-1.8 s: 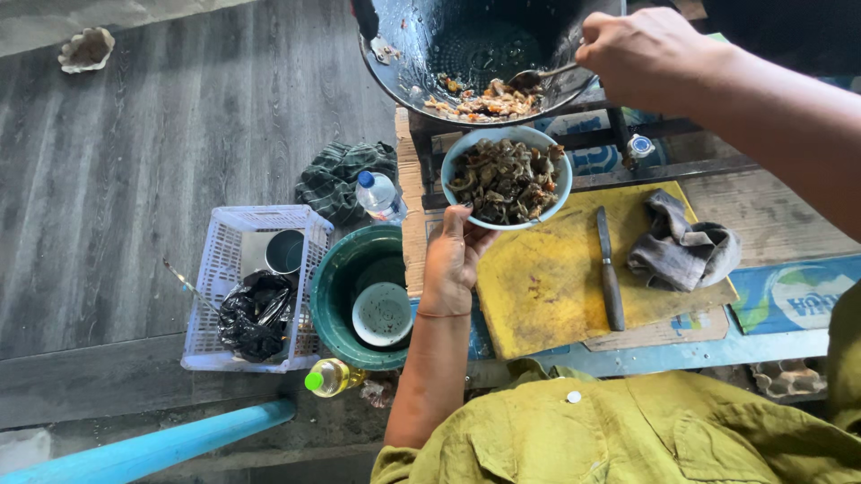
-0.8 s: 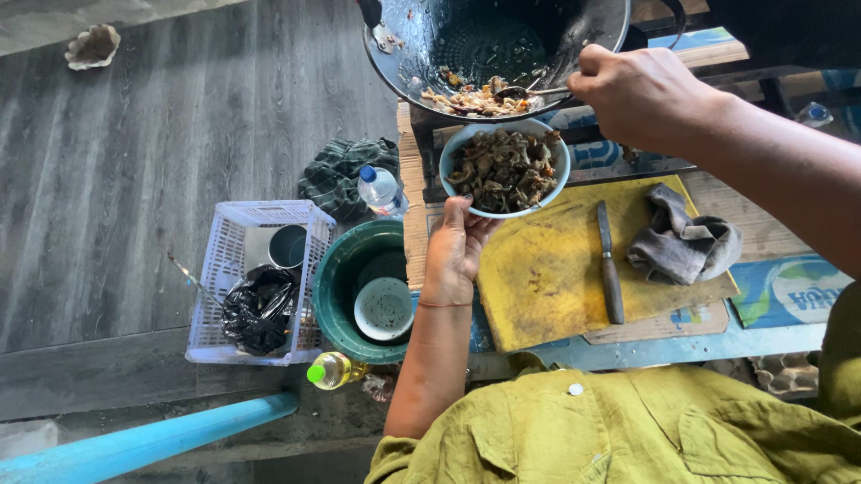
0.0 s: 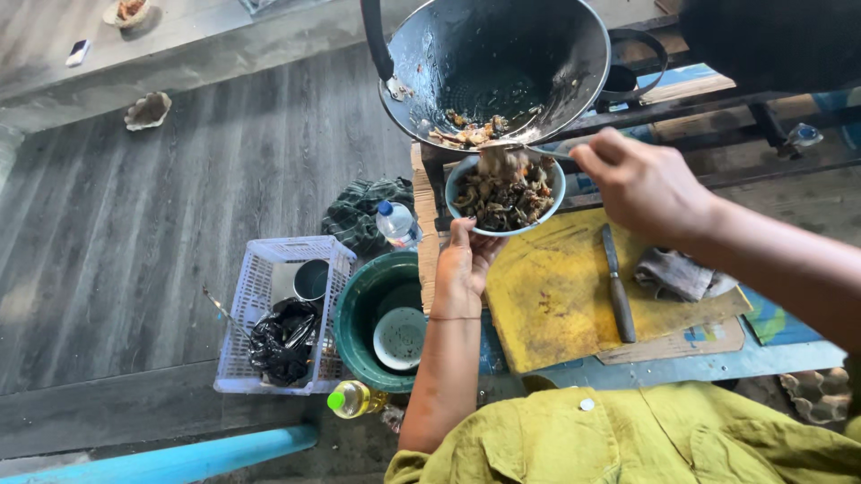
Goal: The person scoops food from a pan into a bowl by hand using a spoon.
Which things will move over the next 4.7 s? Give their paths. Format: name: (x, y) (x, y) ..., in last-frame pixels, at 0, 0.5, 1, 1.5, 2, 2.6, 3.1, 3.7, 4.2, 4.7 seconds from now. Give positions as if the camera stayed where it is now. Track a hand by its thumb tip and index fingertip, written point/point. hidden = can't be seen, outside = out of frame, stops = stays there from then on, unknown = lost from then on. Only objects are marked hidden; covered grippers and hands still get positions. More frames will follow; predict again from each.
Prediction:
light blue bowl of food: (504, 191) (503, 196) (486, 200) (492, 197) (493, 196) (495, 192) (503, 198) stops
metal spoon: (541, 155) (538, 116) (511, 118) (513, 128) (520, 132) (517, 186) (556, 62) (537, 112) (532, 126) (536, 160)
left hand: (468, 220)/(481, 217) (467, 226)/(478, 220) (448, 231)/(462, 229) (455, 227)/(468, 224) (458, 225)/(470, 220) (460, 223)/(472, 219) (461, 228)/(472, 222) (451, 235)/(469, 231) (455, 230)/(472, 226) (455, 230)/(465, 231)
right hand: (611, 173)/(576, 150) (610, 137)/(582, 116) (562, 118)/(549, 120) (563, 126)/(539, 123) (566, 133)/(542, 128) (594, 215)/(550, 185) (617, 71)/(594, 66) (582, 100)/(566, 100) (592, 115)/(570, 118) (605, 160)/(574, 150)

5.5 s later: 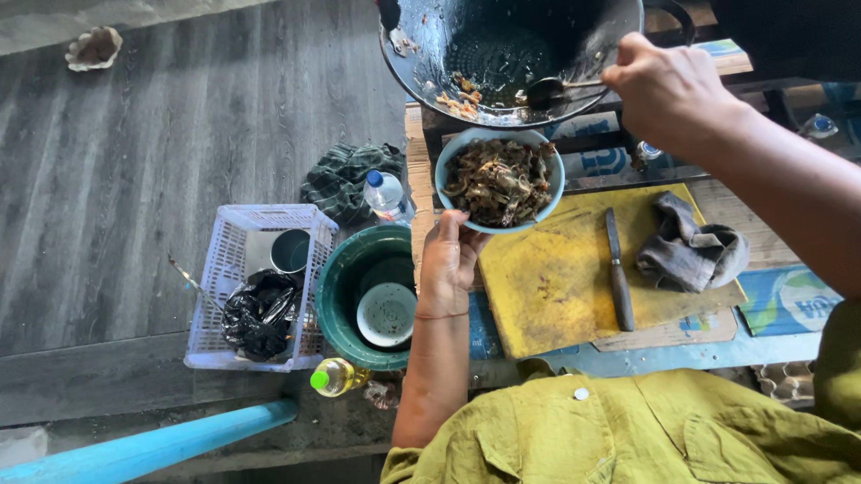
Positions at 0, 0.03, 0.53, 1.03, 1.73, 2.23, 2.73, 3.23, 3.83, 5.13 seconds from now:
light blue bowl of food: (499, 180) (499, 180) (489, 176) (488, 177) (489, 182) (485, 180) (484, 175) (479, 175) (467, 185) (481, 174)
metal spoon: (573, 87) (570, 89) (532, 106) (540, 142) (556, 80) (537, 103) (531, 108) (533, 144) (529, 20) (538, 100)
left hand: (450, 211)/(466, 206) (450, 211)/(466, 206) (448, 208)/(463, 202) (446, 209)/(461, 204) (445, 213)/(462, 209) (442, 212)/(458, 206) (440, 208)/(456, 204) (435, 209)/(450, 206) (426, 218)/(442, 211) (437, 205)/(454, 205)
right hand: (634, 84)/(611, 80) (632, 87)/(605, 83) (594, 108)/(572, 104) (612, 135)/(582, 130) (608, 85)/(585, 73) (588, 101)/(566, 99) (592, 108)/(572, 107) (603, 153)/(566, 140) (577, 37)/(560, 27) (594, 98)/(573, 86)

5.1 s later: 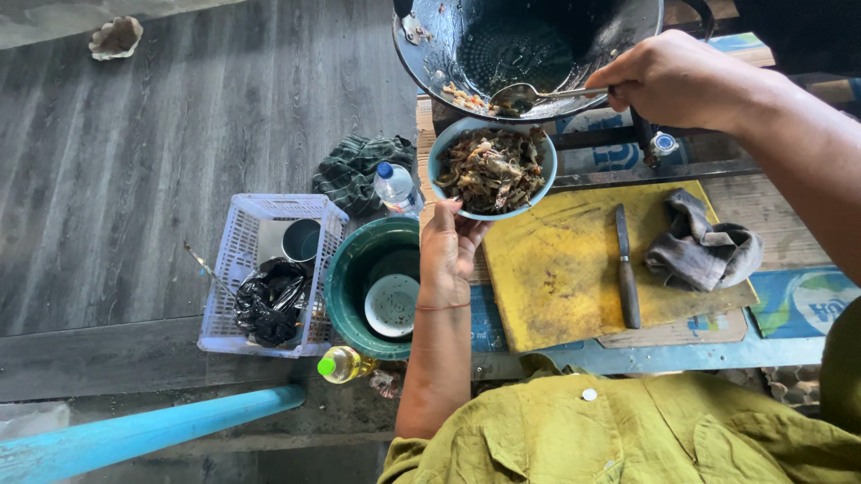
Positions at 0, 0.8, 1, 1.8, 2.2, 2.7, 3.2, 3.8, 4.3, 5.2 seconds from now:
light blue bowl of food: (492, 168) (488, 174) (486, 173) (458, 169) (455, 163) (458, 163) (451, 163) (456, 163) (457, 168) (456, 173)
metal spoon: (553, 94) (539, 108) (523, 155) (518, 86) (523, 102) (502, 124) (516, 87) (503, 118) (507, 96) (511, 69)
left hand: (447, 198)/(464, 199) (448, 204)/(463, 202) (443, 204)/(459, 205) (425, 205)/(437, 198) (424, 200)/(437, 193) (425, 200)/(437, 193) (420, 201)/(430, 191) (424, 199)/(435, 191) (424, 205)/(434, 196) (421, 211)/(431, 202)
right hand: (611, 93)/(590, 81) (609, 115)/(578, 101) (607, 165)/(563, 144) (573, 87)/(545, 77) (586, 110)/(556, 97) (587, 138)/(550, 117) (572, 90)/(540, 78) (586, 136)/(547, 113) (629, 2)/(627, 2) (563, 43)/(548, 49)

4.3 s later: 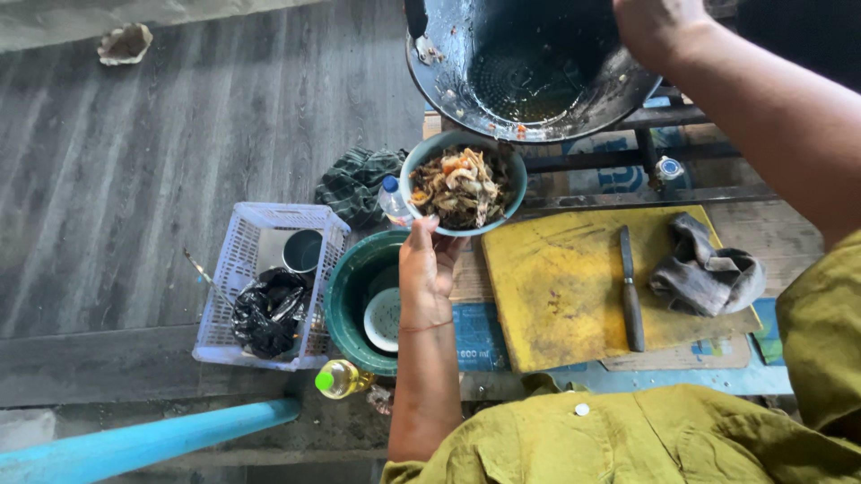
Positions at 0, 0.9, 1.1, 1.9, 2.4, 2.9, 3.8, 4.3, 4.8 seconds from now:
light blue bowl of food: (463, 183) (462, 188) (463, 187) (471, 187) (472, 186) (480, 188) (481, 192) (489, 192) (490, 192)
metal spoon: (515, 114) (519, 86) (506, 40) (528, 12) (579, 19) (616, 86) (609, 66) (564, 84) (558, 96)
left hand: (430, 219)/(440, 210) (426, 225)/(436, 216) (429, 225)/(439, 215) (432, 224)/(446, 214) (435, 224)/(447, 214) (443, 222)/(451, 210) (446, 227)/(454, 215) (450, 228)/(460, 221) (451, 228)/(462, 222)
right hand: (637, 24)/(636, 24) (572, 62)/(556, 68) (553, 44)/(549, 50) (565, 36)/(557, 43) (646, 42)/(627, 50) (687, 76)/(678, 74) (670, 67)/(648, 60) (631, 93)/(604, 85) (610, 88)/(589, 83)

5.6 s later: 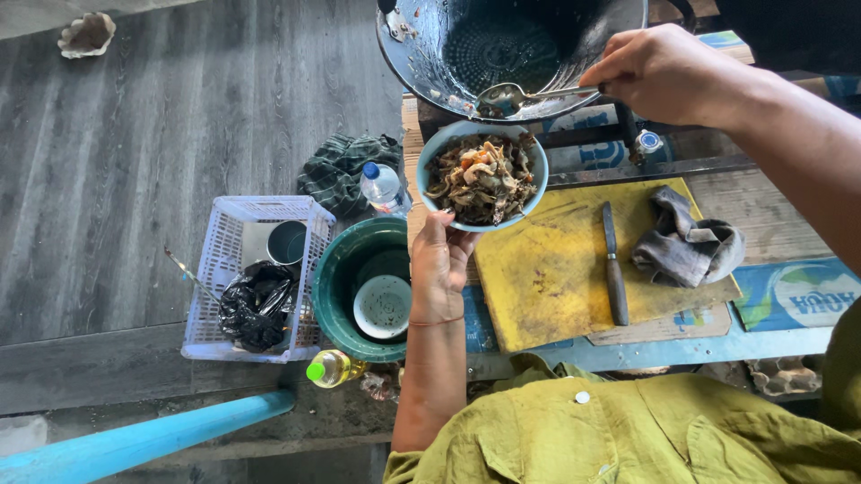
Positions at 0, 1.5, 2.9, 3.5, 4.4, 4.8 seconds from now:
light blue bowl of food: (482, 175) (455, 166) (440, 165) (458, 175) (486, 176) (491, 175)
metal spoon: (541, 94) (510, 90) (493, 105) (603, 5) (559, 100) (551, 114)
left hand: (444, 211)/(456, 204) (421, 206)/(433, 198) (408, 202)/(422, 194) (424, 213)/(437, 202) (443, 210)/(458, 204) (448, 210)/(462, 206)
right hand: (602, 87)/(581, 83) (569, 94)/(545, 88) (552, 108)/(528, 105) (655, 21)/(645, 23) (617, 98)/(594, 98) (618, 109)/(595, 111)

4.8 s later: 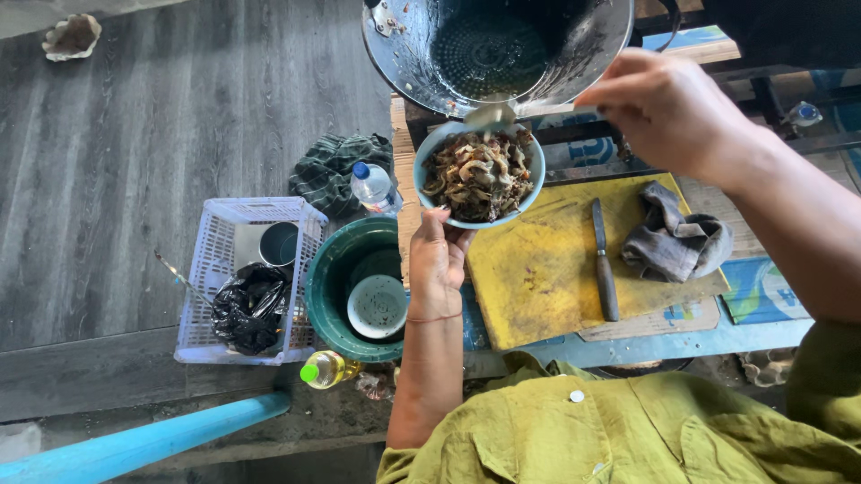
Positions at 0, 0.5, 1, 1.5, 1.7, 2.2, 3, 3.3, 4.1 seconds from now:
light blue bowl of food: (479, 172) (462, 173) (447, 169) (448, 166) (448, 164) (480, 171) (611, 192) (681, 221) (792, 210)
metal spoon: (535, 110) (575, 6) (504, 92) (505, 100) (501, 117) (545, 152) (735, 198) (815, 236) outside
left hand: (437, 208)/(451, 204) (424, 211)/(436, 205) (411, 208)/(425, 200) (411, 205)/(426, 199) (407, 203)/(424, 197) (439, 208)/(448, 194) (553, 211)/(562, 209) (621, 234)/(630, 232) (736, 220)/(738, 225)
right hand: (600, 104)/(578, 106) (621, 24)/(604, 13) (559, 85)/(536, 85) (563, 104)/(540, 98) (572, 123)/(544, 117) (612, 171)/(582, 154) (756, 249)/(769, 227) (841, 283)/(849, 266) outside

